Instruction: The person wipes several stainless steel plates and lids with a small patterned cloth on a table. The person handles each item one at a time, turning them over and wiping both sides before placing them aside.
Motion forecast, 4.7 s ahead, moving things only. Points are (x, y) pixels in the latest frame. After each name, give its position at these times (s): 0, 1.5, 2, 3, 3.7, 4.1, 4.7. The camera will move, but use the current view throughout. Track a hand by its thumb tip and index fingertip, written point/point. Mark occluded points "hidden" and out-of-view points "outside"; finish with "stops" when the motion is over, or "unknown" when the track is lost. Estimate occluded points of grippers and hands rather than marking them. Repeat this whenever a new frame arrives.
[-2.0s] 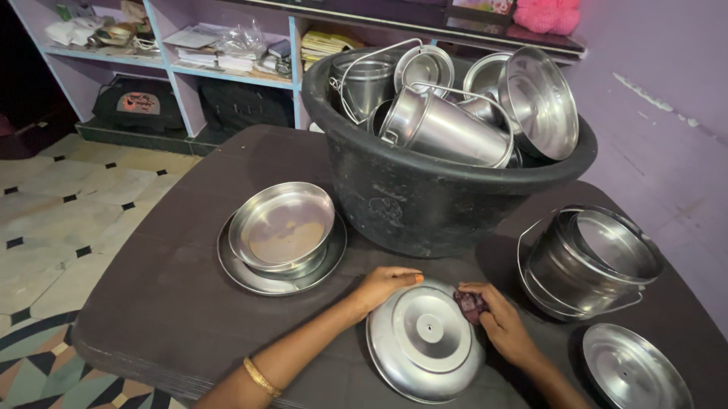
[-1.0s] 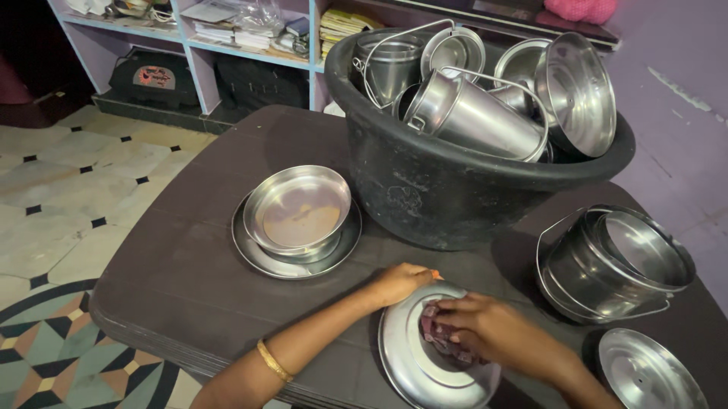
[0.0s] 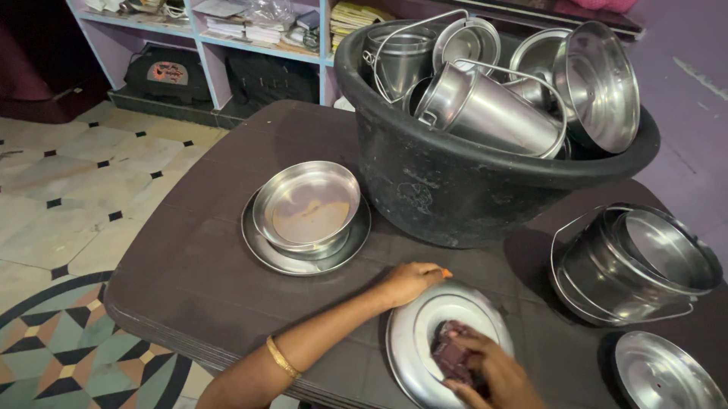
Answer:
domed steel lid with center hole: (449, 345) (457, 354) (468, 320) (441, 327) (437, 318) (445, 316) (452, 337)
small maroon patterned cloth: (455, 351) (459, 275) (468, 278) (485, 284) (406, 262) (406, 284) (456, 318)
left hand: (442, 273)/(446, 275) (435, 260)/(439, 273) (436, 239)/(454, 252) (429, 262)/(416, 282) (383, 213)/(423, 228) (377, 211)/(420, 219) (437, 274)/(444, 273)
right hand: (446, 382)/(454, 343) (449, 276)/(455, 259) (407, 366)/(412, 331) (475, 289)/(481, 271) (396, 269)/(400, 241) (394, 288)/(403, 271) outside/(399, 393)

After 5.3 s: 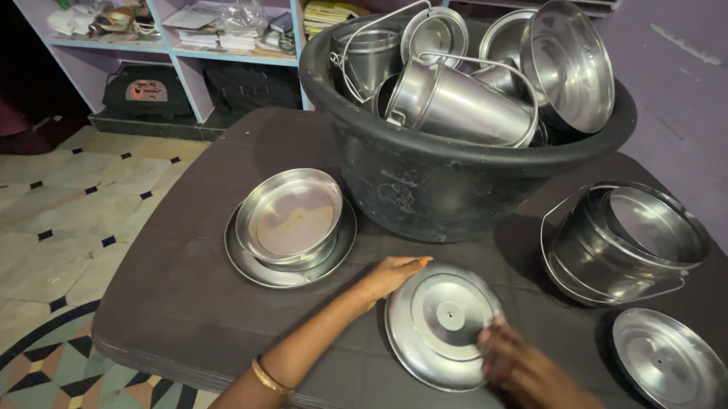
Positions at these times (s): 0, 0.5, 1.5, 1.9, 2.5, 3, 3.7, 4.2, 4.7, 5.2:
domed steel lid with center hole: (446, 323) (445, 320) (445, 325) (435, 335) (439, 318) (453, 300) (392, 28) (392, 63) (397, 60) (397, 60)
steel lid with wire handle: (289, 216) (289, 216) (289, 216) (289, 216) (289, 216) (289, 216) (289, 216) (289, 216) (287, 215) (304, 186)
small maroon patterned cloth: (491, 339) (464, 276) (421, 319) (437, 295) (498, 312) (549, 303) outside outside (409, 20) (444, 339)
left hand: (423, 262)/(432, 261) (416, 249)/(426, 261) (413, 241)/(423, 262) (413, 243)/(425, 270) (404, 230)/(424, 250) (391, 234)/(387, 210) (327, 204)/(332, 195) (305, 193)/(307, 186) (333, 242)/(318, 221) (325, 207)/(301, 199)
right hand: (499, 382)/(489, 362) (450, 282)/(453, 262) (413, 345)/(411, 307) (430, 314)/(431, 280) (487, 324)/(495, 287) (504, 335)/(522, 275) outside (407, 22)/outside (400, 42)/outside (438, 326)/(434, 301)

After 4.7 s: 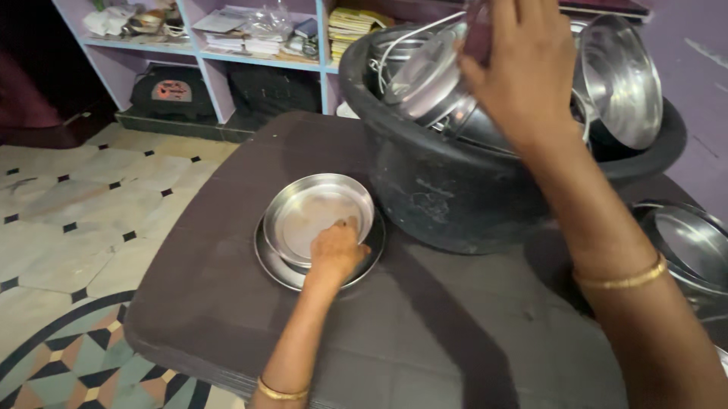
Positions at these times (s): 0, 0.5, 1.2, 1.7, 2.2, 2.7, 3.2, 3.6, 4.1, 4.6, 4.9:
steel lid with wire handle: (318, 219) (343, 192) (469, 327) (455, 342) (466, 326) (466, 342) (472, 339) (471, 344) (472, 346) (468, 345) (459, 348)
small maroon patterned cloth: (478, 34) (505, 361) (539, 271) (414, 314) (471, 271) (475, 273) (478, 275) (480, 276) (470, 275) (458, 273) (470, 276)
left hand: (367, 249)/(353, 227) (370, 215)/(347, 205) (443, 263)/(460, 277) (414, 280)/(423, 292) (430, 295)/(430, 287) (433, 328)/(427, 298) (433, 328)/(427, 293) (439, 325)/(432, 302) (431, 328)/(437, 311) (441, 325)/(431, 299) (439, 324)/(436, 300)
right hand: (464, 55)/(497, 1) (495, 346)/(498, 321) (512, 288)/(531, 248) (429, 354)/(406, 326) (463, 275)/(464, 259) (424, 272)/(432, 274) (420, 267)/(417, 266) (485, 263)/(482, 267) (429, 356)/(415, 302) (448, 280)/(463, 262) (463, 295)/(478, 278)

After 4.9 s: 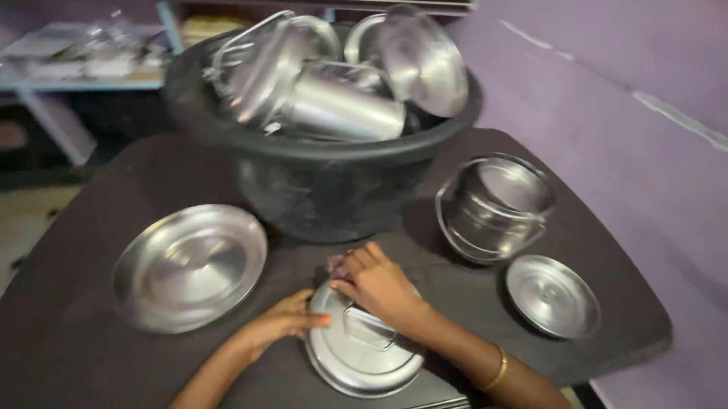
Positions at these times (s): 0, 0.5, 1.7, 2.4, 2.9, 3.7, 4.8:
steel lid with wire handle: (365, 335) (370, 326) (360, 357) (365, 350) (359, 338) (359, 335) (359, 351)
small maroon patterned cloth: (339, 268) (326, 271) hidden hidden (353, 397) (418, 354) (319, 309)
left hand: (325, 322)/(327, 300) (326, 326)/(323, 306) (286, 278)/(328, 295) (326, 309)/(331, 295) (323, 301)/(322, 290) (319, 296)/(322, 294) (308, 284)/(318, 285)
right hand: (337, 288)/(347, 267) (330, 284)/(325, 263) (302, 364)/(285, 338) outside outside (432, 365)/(403, 353) (334, 314)/(311, 291)

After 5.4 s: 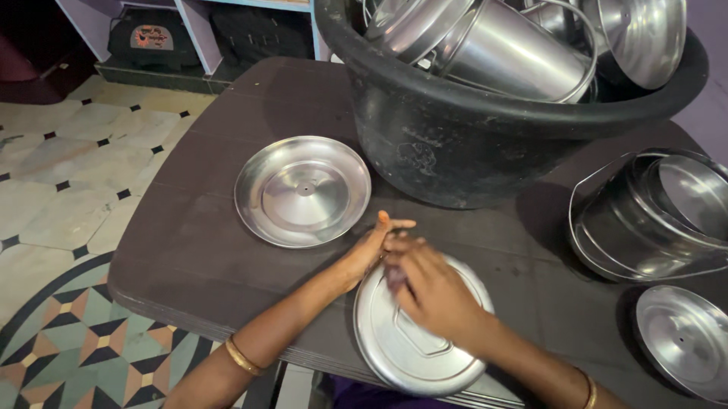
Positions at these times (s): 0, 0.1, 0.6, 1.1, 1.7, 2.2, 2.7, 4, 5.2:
steel lid with wire handle: (423, 325) (424, 318) (428, 303) (438, 303) (437, 315) (439, 308) (452, 307) (455, 298) (452, 297)
small maroon patterned cloth: (395, 273) (405, 259) (384, 322) (473, 291) (459, 290) (394, 301) (452, 337) (458, 326) (417, 300)
left hand: (380, 216)/(411, 226) (384, 217)/(409, 228) (404, 234)/(407, 225) (419, 254)/(415, 233) (410, 241)/(414, 243) (402, 236)/(408, 240) (425, 272)/(411, 246) (454, 276)/(456, 263) (450, 259)/(448, 265)
right hand: (399, 287)/(392, 258) (412, 264)/(407, 240) (387, 344)/(373, 315) (492, 304)/(469, 272) (463, 310)/(456, 285) (398, 310)/(389, 288) (454, 358)/(456, 342) (460, 350)/(457, 343) (426, 323)/(414, 304)

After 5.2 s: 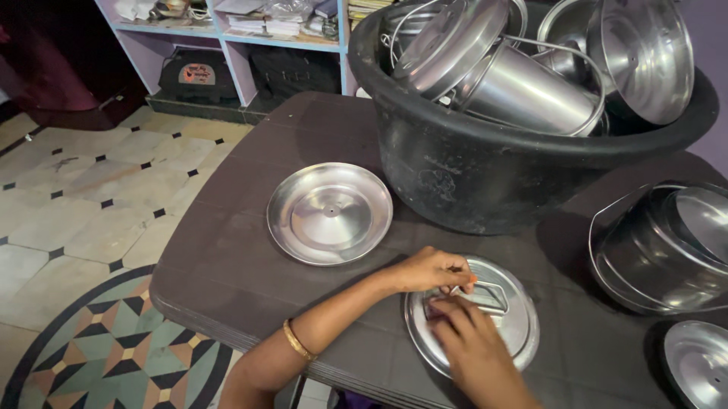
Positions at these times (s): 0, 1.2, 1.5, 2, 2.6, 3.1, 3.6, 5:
steel lid with wire handle: (472, 317) (467, 318) (472, 313) (467, 315) (468, 313) (469, 310) (474, 310) (493, 310)
small maroon patterned cloth: (438, 318) (463, 348) (521, 323) (522, 307) (523, 297) (467, 295) (441, 315) (477, 291)
left hand: (471, 279)/(468, 286) (465, 291)/(454, 282) (466, 281)/(461, 268) (466, 291)/(469, 278) (472, 306)/(476, 295) (469, 301)/(466, 289) (473, 281)/(474, 284) (460, 276)/(467, 245)
right hand: (446, 341)/(435, 322) (470, 380)/(463, 358) (517, 341)/(513, 315) (514, 314)/(526, 283) (521, 299)/(530, 274) (466, 305)/(474, 278) (447, 345)/(432, 320) (490, 310)/(476, 279)

